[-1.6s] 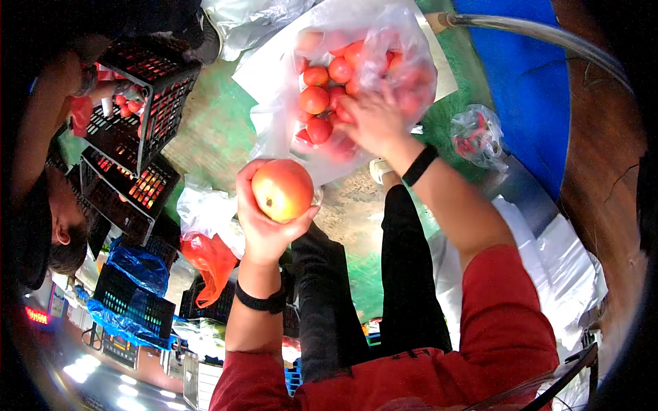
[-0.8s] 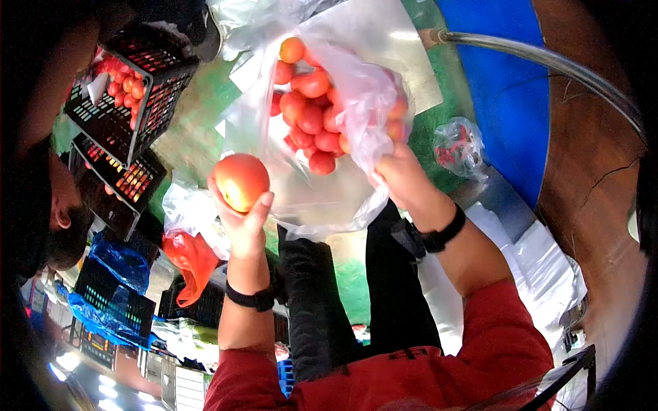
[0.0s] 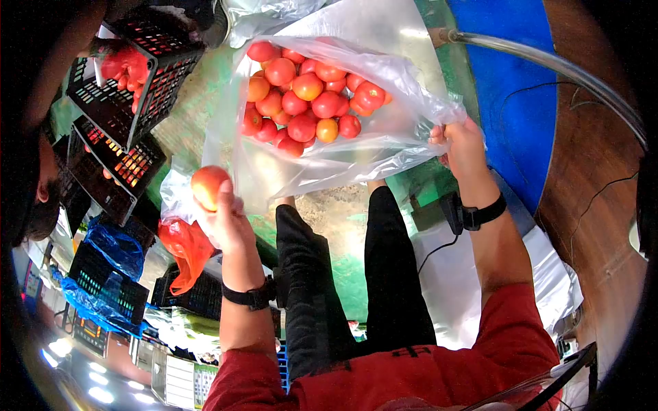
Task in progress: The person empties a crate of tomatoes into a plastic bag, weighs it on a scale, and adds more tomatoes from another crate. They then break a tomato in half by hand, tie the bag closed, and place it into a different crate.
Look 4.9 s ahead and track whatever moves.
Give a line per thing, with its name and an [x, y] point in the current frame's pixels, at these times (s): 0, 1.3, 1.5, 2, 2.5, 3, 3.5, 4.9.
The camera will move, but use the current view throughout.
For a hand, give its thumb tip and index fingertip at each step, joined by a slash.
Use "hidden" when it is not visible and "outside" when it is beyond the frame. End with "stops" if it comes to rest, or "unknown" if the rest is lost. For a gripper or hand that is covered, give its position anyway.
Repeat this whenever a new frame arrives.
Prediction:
clear plastic bag of tomatoes: [324, 113] [373, 104] [370, 101] [362, 105] [361, 109] [357, 85] stops
large orange-red tomato: [211, 187] [250, 196] [177, 168] [255, 200] [276, 202] [283, 193] [286, 222] hidden
left hand: [225, 184]/[207, 178] [247, 192]/[269, 175] [181, 167]/[210, 139] [257, 196]/[263, 185] [302, 201]/[259, 187] [313, 194]/[278, 173] [321, 227]/[259, 189] unknown
right hand: [445, 123]/[436, 115] [441, 136]/[438, 143] [461, 122]/[456, 130] [458, 153]/[453, 161] [442, 166]/[439, 168] [452, 163]/[468, 142] [435, 172]/[457, 143] unknown

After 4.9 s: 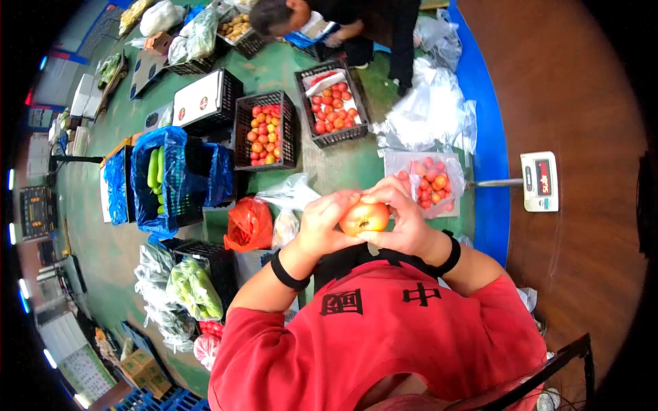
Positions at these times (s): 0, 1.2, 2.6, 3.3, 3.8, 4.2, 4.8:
large orange-red tomato: [364, 217] [195, 177] [221, 125] [224, 97] [216, 104] [162, 137] [109, 196]
left hand: [368, 229]/[357, 193] [209, 196]/[205, 172] [214, 130]/[235, 120] [229, 108]/[224, 107] [216, 113]/[218, 105] [150, 154]/[167, 136] [104, 241]/[120, 193]
right hand: [367, 230]/[369, 199] [196, 183]/[183, 161] [219, 107]/[217, 115] [225, 93]/[217, 90] [216, 99]/[211, 95] [165, 121]/[167, 119] [104, 166]/[113, 168]

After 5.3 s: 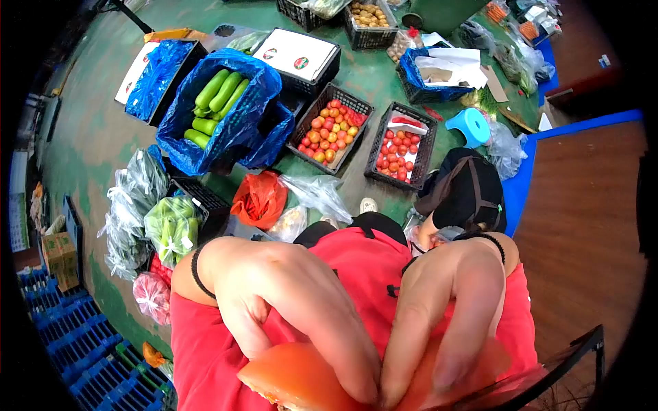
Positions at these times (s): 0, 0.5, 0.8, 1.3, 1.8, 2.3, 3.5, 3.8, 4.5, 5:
large orange-red tomato: [370, 378] [381, 175] [418, 122] outside hidden hidden hidden hidden hidden hidden
small red tomato: hidden hidden hidden hidden hidden hidden [379, 157] [374, 165] [365, 173] [369, 166]
deep red tomato: hidden hidden hidden hidden hidden hidden [406, 149] [402, 174] [406, 165] [410, 157]
orange-red tomato: hidden hidden hidden hidden hidden [409, 164] [409, 164] [409, 164] [409, 165] [402, 152]
left hand: [267, 388]/[341, 378] [326, 205]/[352, 141] [390, 146]/[390, 110] [327, 135]/[318, 127] [498, 17]/outside [445, 52]/[443, 51] [376, 150]/[379, 156] [375, 160]/[376, 165] [365, 168]/[366, 171] [369, 160]/[370, 163]
right hand: [482, 361]/[443, 385] [454, 168]/[391, 134] [452, 101]/[409, 97] outside [408, 143]/[405, 144] [409, 169]/[411, 167] [384, 153]/[384, 152] [397, 175]/[402, 172] [407, 166]/[407, 163] [411, 153]/[404, 150]

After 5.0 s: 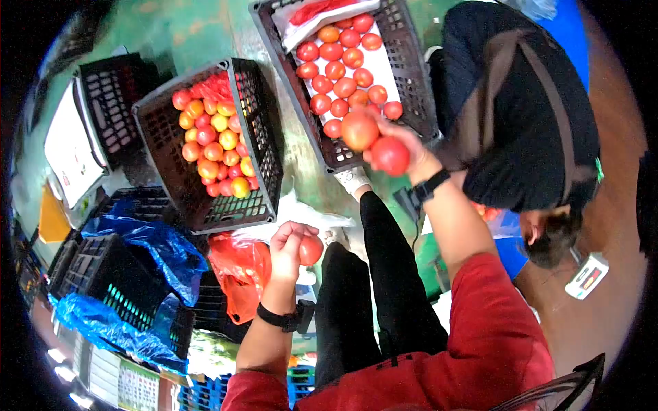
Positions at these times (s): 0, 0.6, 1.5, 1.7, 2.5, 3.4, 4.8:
clear plastic bag of tomatoes: hidden [523, 289] [489, 232] [485, 230] [489, 233] [480, 210] [506, 231]
small red tomato: [308, 250] [412, 278] [485, 292] [484, 280] hidden hidden hidden
deep red tomato: [390, 155] [444, 392] [506, 306] [504, 298] [491, 255] [495, 252] hidden
orange-red tomato: [359, 130] [409, 373] [494, 292] [493, 280] [496, 244] [497, 240] hidden
left hand: [301, 227]/[307, 233] [419, 363]/[423, 363] [453, 251]/[453, 245] [448, 255]/[450, 249] [454, 253]/[457, 248] [459, 224]/[464, 214] [471, 259]/[472, 255]
right hand: [382, 122]/[361, 112] [420, 368]/[397, 369] [502, 293]/[485, 286] [501, 282]/[487, 273] [503, 247]/[494, 237] [503, 244]/[496, 234] [483, 204]/[483, 202]

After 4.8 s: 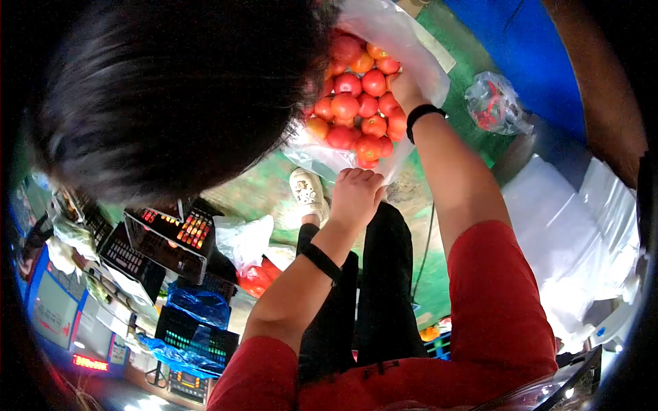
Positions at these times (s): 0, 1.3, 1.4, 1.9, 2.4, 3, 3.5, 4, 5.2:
clear plastic bag of tomatoes: [365, 92] [355, 98] [354, 100] [359, 99] [357, 97] [363, 99] [360, 94] [358, 87] [349, 85]
left hand: [382, 185]/[377, 179] [381, 173]/[378, 168] [379, 174]/[377, 170] [381, 174]/[379, 169] [386, 171]/[383, 165] [385, 173]/[384, 168] [386, 169]/[384, 164] [386, 155]/[389, 145] [320, 162]/[321, 156]
right hand: [387, 70]/[393, 65] [391, 87]/[392, 69] [389, 84]/[392, 70] [407, 72]/[407, 67] [413, 77]/[414, 68] [407, 105]/[416, 103] [426, 79]/[428, 76] [416, 68]/[425, 52] [371, 53]/[376, 28]

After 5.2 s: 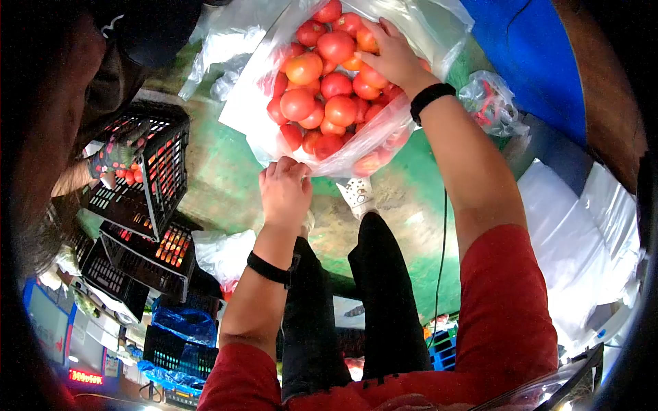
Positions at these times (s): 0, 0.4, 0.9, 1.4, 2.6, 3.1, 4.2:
left hand: [305, 177]/[306, 170] [296, 189]/[297, 182] [296, 189]/[280, 174] [289, 205]/[287, 196] unknown
right hand: [364, 47]/[371, 18] [399, 115]/[401, 107] [431, 164]/[433, 159] [487, 190]/[482, 188] [449, 167]/[449, 164] [452, 186]/[453, 181] unknown

